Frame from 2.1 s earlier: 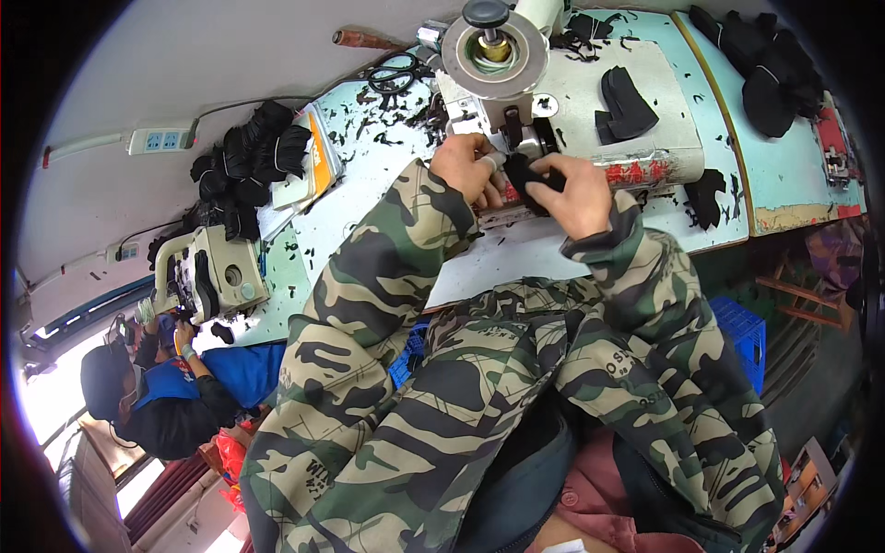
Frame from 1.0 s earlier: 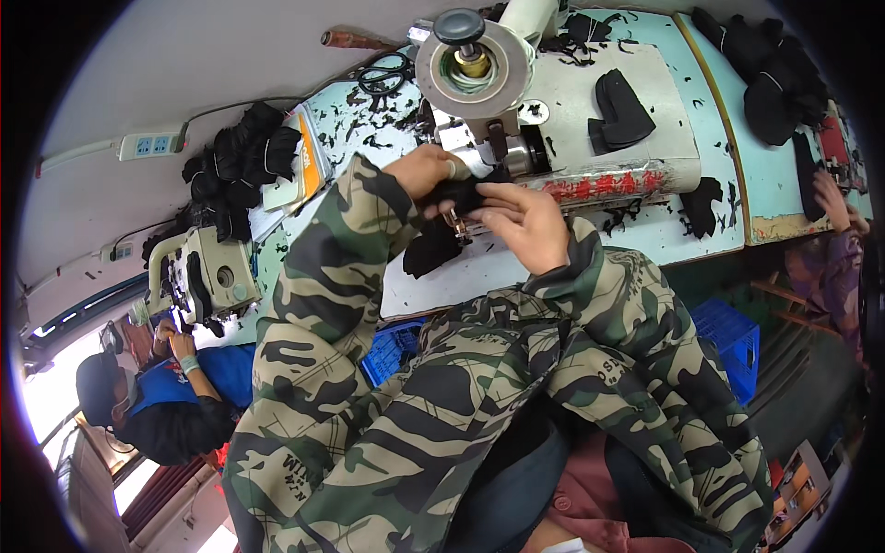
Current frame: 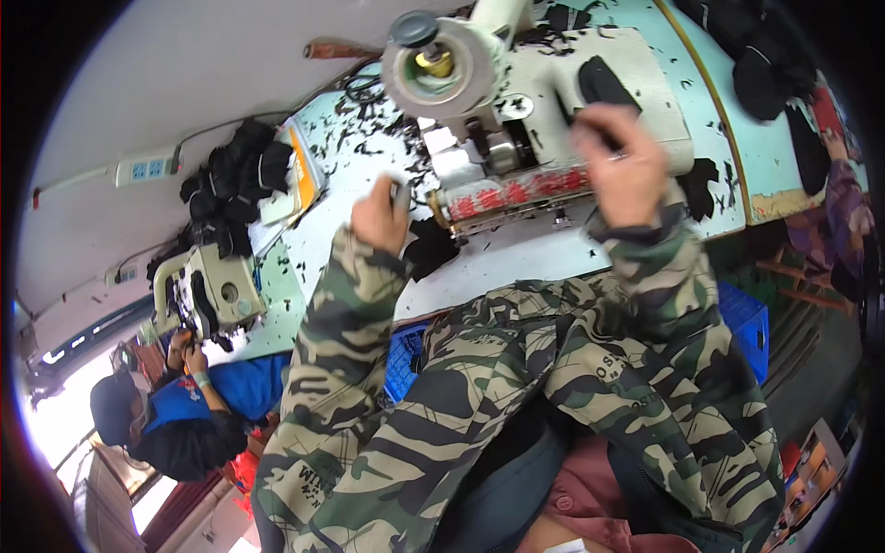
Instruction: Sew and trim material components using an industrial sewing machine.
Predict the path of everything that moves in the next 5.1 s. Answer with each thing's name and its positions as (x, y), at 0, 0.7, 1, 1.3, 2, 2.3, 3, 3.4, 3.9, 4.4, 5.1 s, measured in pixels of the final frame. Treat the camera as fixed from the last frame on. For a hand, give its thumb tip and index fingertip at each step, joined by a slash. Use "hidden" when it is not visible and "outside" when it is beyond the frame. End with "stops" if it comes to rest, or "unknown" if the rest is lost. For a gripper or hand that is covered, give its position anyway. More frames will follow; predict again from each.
black fabric piece: (578, 116) (613, 97) (613, 97) (613, 97) (613, 97) (613, 97) (613, 97) (613, 97) (613, 97) hidden hidden
black fabric piece: hidden hidden hidden (442, 251) (480, 228) (475, 205) (481, 180) (490, 177) (508, 176) (610, 95) (610, 95)
left hand: (410, 192)/(402, 185) (460, 91)/(464, 78) (417, 88)/(418, 78) (414, 255)/(402, 247) (476, 239)/(484, 236) (468, 198)/(476, 211) (461, 163)/(470, 171) (463, 162)/(466, 158) (481, 175)/(479, 176) (424, 235)/(421, 224) (404, 137)/(417, 150)
right hand: (577, 128)/(581, 112) (480, 198)/(464, 171) (493, 198)/(496, 160) (597, 115)/(611, 95) (511, 227)/(513, 213) (505, 211)/(499, 193) (523, 164)/(526, 130) (520, 161)/(521, 131) (518, 168)/(521, 145) (597, 146)/(598, 129) (510, 82)/(491, 42)

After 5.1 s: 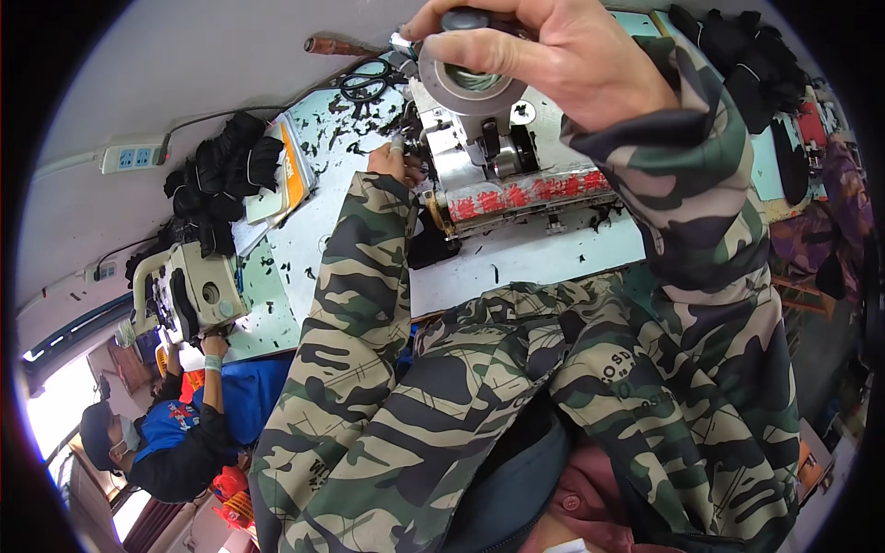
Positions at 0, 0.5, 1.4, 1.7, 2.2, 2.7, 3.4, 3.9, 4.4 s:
black fabric piece: hidden hidden (468, 219) (461, 190) (533, 146) (613, 114) (613, 114) hidden hidden
black fabric piece: hidden hidden hidden hidden hidden (455, 271) (483, 182) (606, 110) (615, 112)
left hand: (398, 138)/(410, 152) (403, 154)/(403, 141) (470, 207)/(477, 218) (471, 163)/(472, 176) (410, 173)/(410, 173) (449, 274)/(458, 261) (473, 165)/(480, 177) (409, 210)/(401, 201) (413, 241)/(414, 230)
right hand: (527, 85)/(509, 46) (581, 191)/(582, 177) (508, 210)/(500, 193) (493, 203)/(489, 175) (567, 159)/(563, 137) (514, 281)/(506, 263) (519, 184)/(522, 156) (617, 117)/(633, 97) (529, 229)/(527, 215)

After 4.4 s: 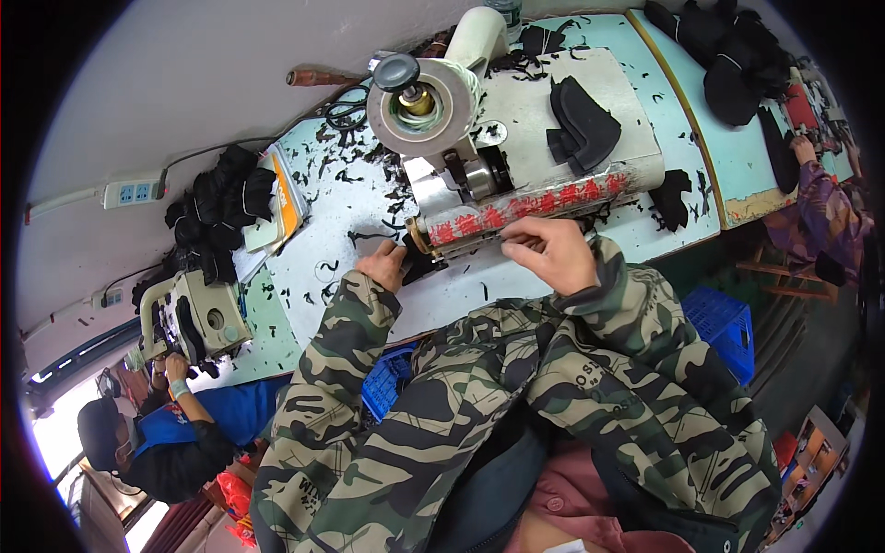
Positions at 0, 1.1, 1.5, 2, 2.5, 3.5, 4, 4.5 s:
black fabric piece: (418, 260) (444, 245) (459, 205) (578, 122) (585, 124) (585, 124) hidden hidden
black fabric piece: hidden hidden hidden (410, 251) (408, 246) (477, 203) (571, 118) (578, 125)
black fabric piece: hidden hidden hidden hidden hidden hidden (405, 247) (449, 243)
left hand: (404, 264)/(404, 253) (448, 226)/(454, 242) (451, 196)/(457, 207) (395, 226)/(388, 214) (395, 241)/(395, 238) (454, 194)/(462, 201) (388, 253)/(389, 242) (444, 244)/(457, 243)
right hand: (509, 249)/(507, 234) (481, 231)/(473, 215) (497, 191)/(502, 163) (584, 128)/(587, 113) (500, 264)/(499, 251) (501, 196)/(505, 169) (585, 162)/(588, 136) (482, 237)/(485, 225)

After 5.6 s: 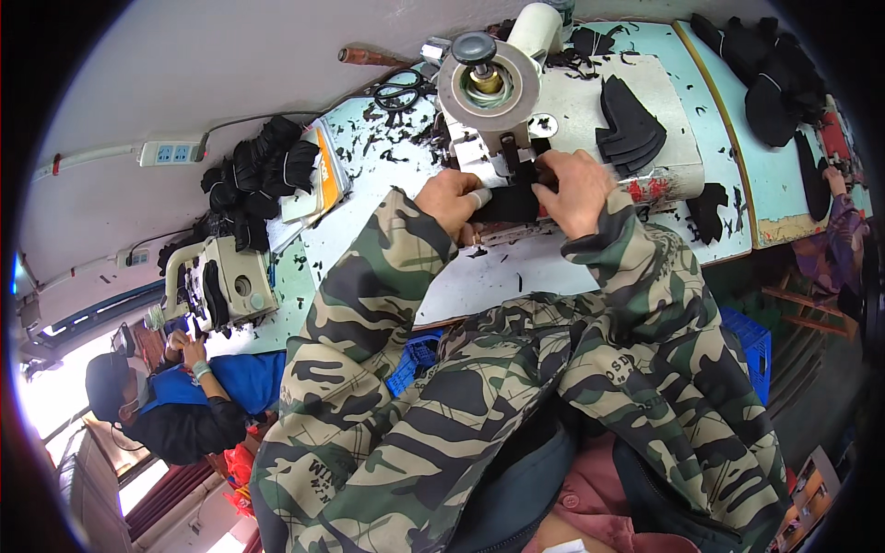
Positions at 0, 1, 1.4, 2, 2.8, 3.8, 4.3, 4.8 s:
black fabric piece: (509, 202) (659, 104) (639, 123) (639, 123) (639, 123) (639, 123) hidden hidden
black fabric piece: hidden (446, 235) (449, 231) (479, 193) (497, 233) (522, 189) (641, 115) (634, 123)
black fabric piece: hidden hidden hidden hidden hidden hidden (447, 226) (471, 256)
left hand: (490, 194)/(493, 200) (430, 227)/(428, 212) (436, 242)/(437, 232) (483, 173)/(491, 185) (496, 223)/(502, 233) (506, 178)/(513, 192) (434, 239)/(434, 222) (472, 264)/(473, 258)
right hand: (545, 187)/(547, 164) (653, 130)/(656, 114) (546, 260)/(545, 246) (508, 207)/(503, 186) (533, 217)/(535, 205) (552, 187)/(559, 151) (652, 132)/(654, 111) (533, 288)/(528, 275)

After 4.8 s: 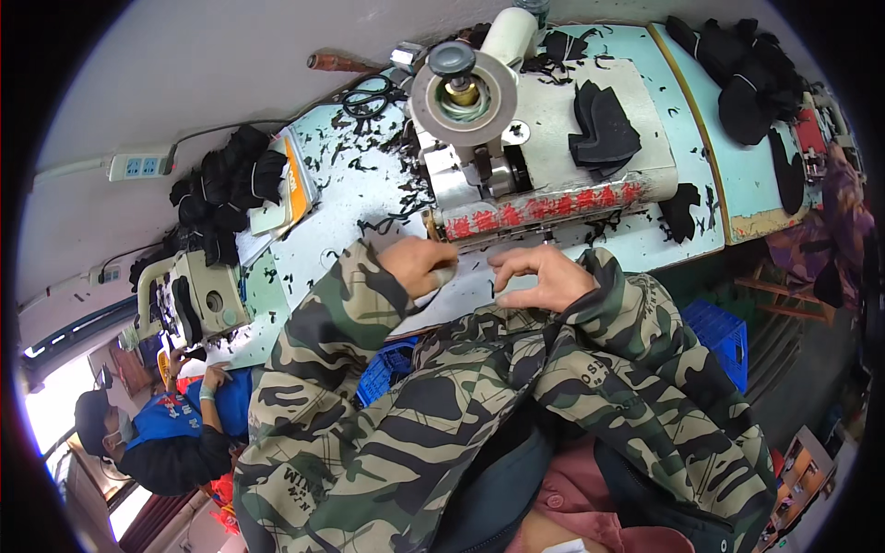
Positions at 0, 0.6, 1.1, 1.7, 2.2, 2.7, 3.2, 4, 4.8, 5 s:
black fabric piece: (442, 265) (447, 294) (453, 283) (479, 242) (482, 203) (492, 198) (485, 210) (517, 189) (607, 128) (607, 128)
black fabric piece: hidden (419, 259) (419, 259) (419, 259) (419, 259) (419, 259) (419, 259) (419, 259) (469, 257) (468, 242)
left hand: (444, 273)/(444, 267) (434, 310)/(419, 297) (441, 301)/(435, 288) (475, 232)/(486, 242) (471, 186)/(478, 198) (461, 190)/(461, 191) (460, 201)/(463, 206) (419, 180)/(419, 178) (454, 266)/(460, 258) (469, 239)/(473, 245)
right hand: (506, 296)/(501, 283) (505, 287)/(504, 283) (499, 281)/(495, 282) (511, 224)/(501, 212) (511, 195)/(516, 167) (505, 193)/(518, 150) (508, 193)/(510, 173) (542, 197)/(544, 180) (502, 255)/(503, 235) (500, 235)/(492, 216)

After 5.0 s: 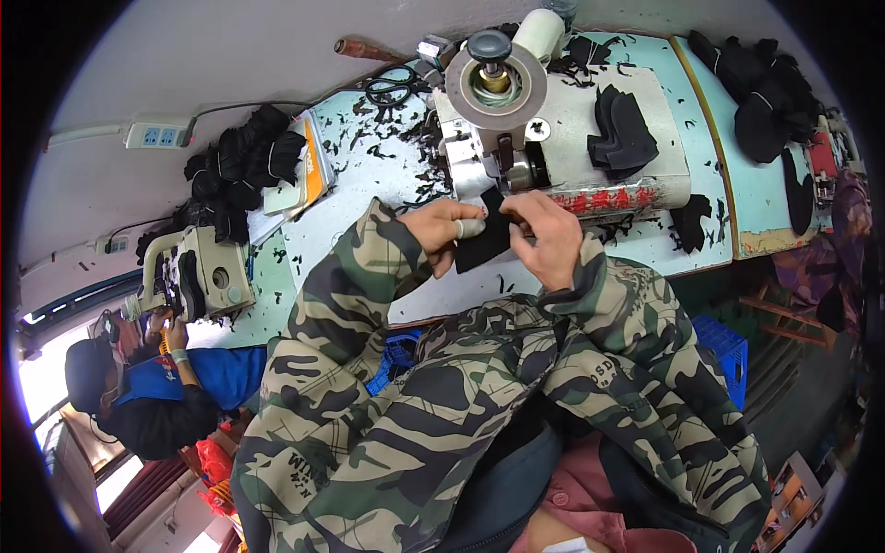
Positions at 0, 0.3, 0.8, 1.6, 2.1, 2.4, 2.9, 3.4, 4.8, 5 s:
black fabric piece: (483, 234) (476, 228) (495, 195) (534, 180) (624, 133) (624, 133) (624, 133) (624, 133) hidden hidden
black fabric piece: hidden hidden hidden hidden (437, 240) (480, 261) (465, 196) (486, 226) (621, 131) (625, 134)
left hand: (484, 231)/(487, 237) (477, 218)/(481, 230) (486, 178)/(491, 189) (452, 171)/(449, 175) (426, 247)/(424, 234) (479, 255)/(479, 245) (474, 180)/(479, 190) (478, 222)/(488, 230) (423, 254)/(423, 242) (421, 247)/(423, 238)
right hand: (514, 229)/(509, 210) (512, 226)/(508, 210) (527, 197)/(530, 169) (568, 191)/(569, 176) (546, 233)/(547, 222) (507, 255)/(508, 243) (506, 204)/(495, 192) (517, 218)/(518, 207) (630, 172)/(638, 146) (557, 223)/(562, 205)

